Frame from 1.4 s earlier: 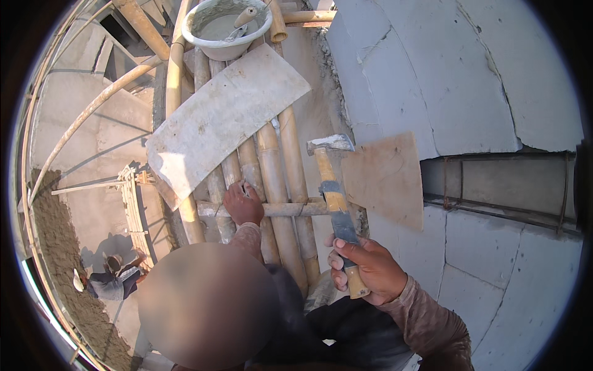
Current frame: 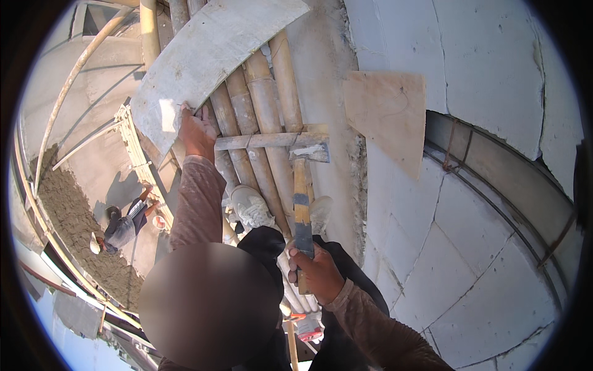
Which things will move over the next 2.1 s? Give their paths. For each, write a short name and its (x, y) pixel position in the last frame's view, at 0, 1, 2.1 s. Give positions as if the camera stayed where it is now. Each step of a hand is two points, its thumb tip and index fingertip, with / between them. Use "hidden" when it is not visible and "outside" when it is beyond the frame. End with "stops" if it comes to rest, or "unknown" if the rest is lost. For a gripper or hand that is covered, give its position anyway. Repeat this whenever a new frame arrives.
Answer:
hammer with taped wooden handle: (302, 211) outside hidden
left hand: (183, 105)/(185, 100) (119, 360)/(109, 350) unknown
right hand: (292, 251)/(290, 252) outside unknown

